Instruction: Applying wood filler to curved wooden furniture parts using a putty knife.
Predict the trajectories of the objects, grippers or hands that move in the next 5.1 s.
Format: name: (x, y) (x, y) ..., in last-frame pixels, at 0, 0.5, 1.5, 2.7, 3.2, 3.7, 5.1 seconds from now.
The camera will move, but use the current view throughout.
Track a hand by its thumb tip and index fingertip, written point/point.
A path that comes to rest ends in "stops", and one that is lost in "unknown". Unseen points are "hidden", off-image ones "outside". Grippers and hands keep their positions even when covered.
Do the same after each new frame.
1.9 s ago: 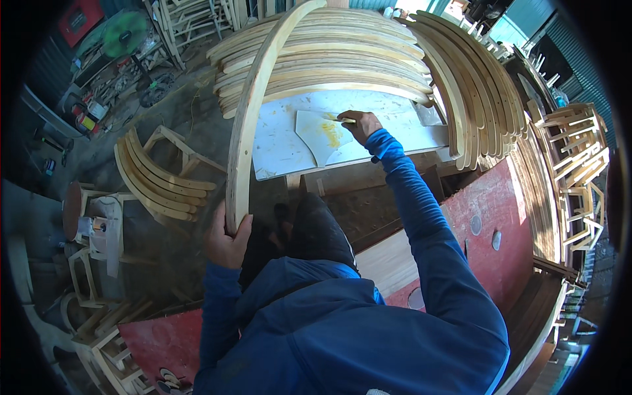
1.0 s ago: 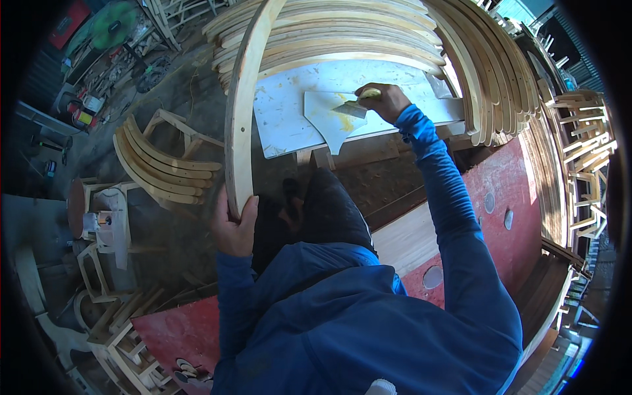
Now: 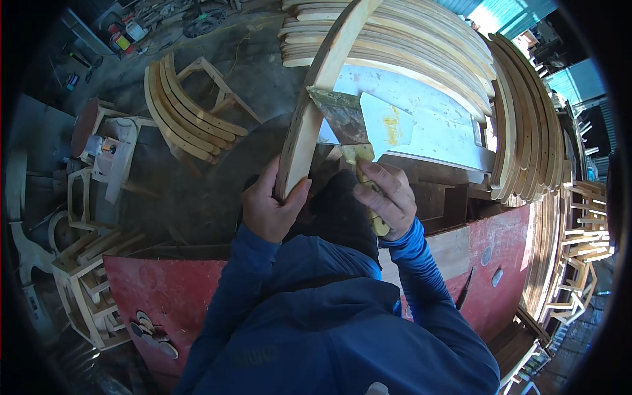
long curved wooden piece: (318, 84) (316, 82) (329, 93) (331, 98) (321, 97) (310, 100) (328, 102)
putty knife with yellow handle: (357, 152) (345, 162) (407, 151) (404, 116) (408, 113) (365, 181) (395, 146)
left hand: (305, 182)/(289, 154) (309, 181)/(294, 157) (306, 188)/(286, 159) (305, 192)/(287, 164) (303, 192)/(284, 165) (303, 191)/(289, 166) (300, 193)/(283, 167)
right hand: (360, 202)/(358, 186) (355, 214)/(343, 197) (447, 143)/(436, 133) (443, 96)/(434, 90) (449, 127)/(446, 115) (382, 215)/(385, 202) (440, 134)/(432, 122)

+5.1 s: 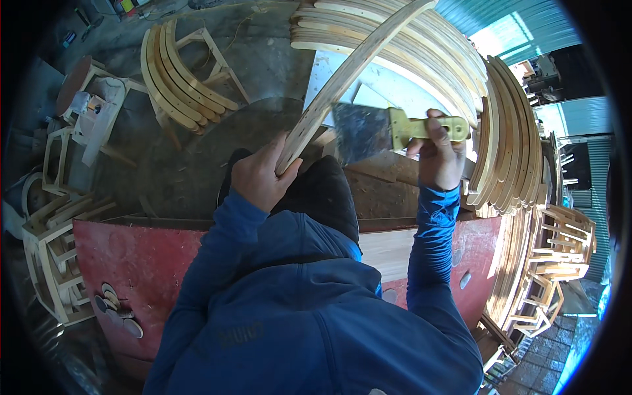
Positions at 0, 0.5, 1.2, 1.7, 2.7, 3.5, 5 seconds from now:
long curved wooden piece: (342, 80) (345, 86) stops
putty knife with yellow handle: (397, 129) (424, 124) (413, 157) (370, 167) (379, 177) (370, 153) (376, 167)
right hand: (439, 124)/(433, 114) (461, 130)/(460, 120) (428, 185)/(430, 173) (380, 222)/(377, 201) (390, 217)/(390, 202) (405, 157)/(400, 146) (379, 223)/(375, 200)

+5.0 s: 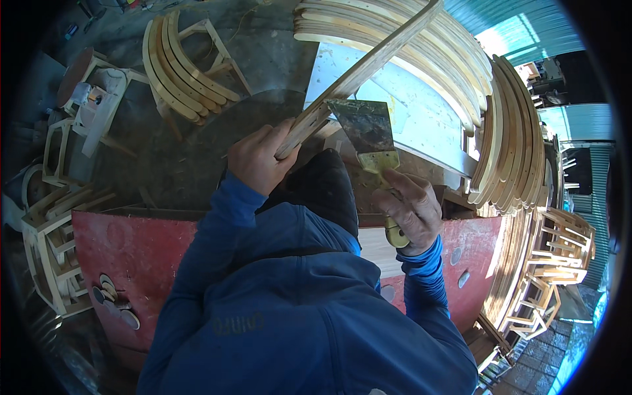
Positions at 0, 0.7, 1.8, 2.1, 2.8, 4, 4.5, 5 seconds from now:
putty knife with yellow handle: (377, 160) (387, 165) (412, 135) (404, 125) (404, 120) (393, 163) (373, 164) (378, 165)
left hand: (296, 146)/(294, 120) (294, 148)/(294, 122) (291, 156)/(287, 131) (292, 155)/(290, 130) (293, 157)/(288, 131) (302, 156)/(301, 129) stops
right hand: (379, 218)/(376, 194) (391, 208)/(395, 188) (413, 138)/(412, 131) (404, 130)/(405, 122) (405, 124)/(407, 117) (397, 202)/(400, 186) (382, 212)/(376, 194) (385, 211)/(380, 192)

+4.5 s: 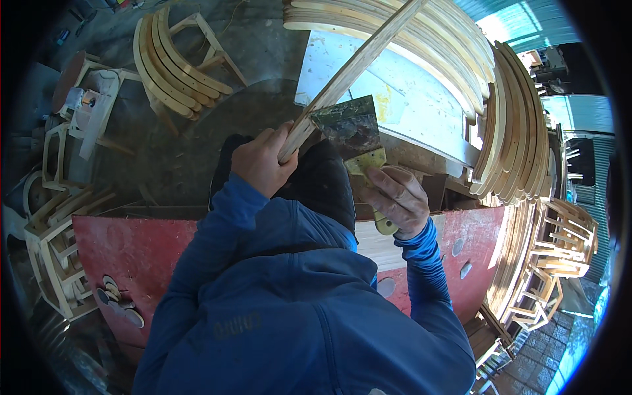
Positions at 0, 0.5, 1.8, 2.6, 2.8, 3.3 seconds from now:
long curved wooden piece: (345, 77) (348, 74) (349, 69) (352, 70) (341, 53) (339, 60)
putty knife with yellow handle: (364, 160) (371, 161) (335, 180) (430, 131) (426, 142) (375, 129)
left hand: (295, 151)/(292, 122) (295, 151)/(291, 123) (289, 150)/(286, 122) (278, 132)/(278, 100) (282, 121)/(275, 94) (287, 133)/(279, 112)
right hand: (375, 210)/(368, 192) (378, 209)/(372, 190) (351, 222)/(337, 205) (465, 152)/(468, 140) (462, 157)/(467, 145) (409, 139)/(411, 123)

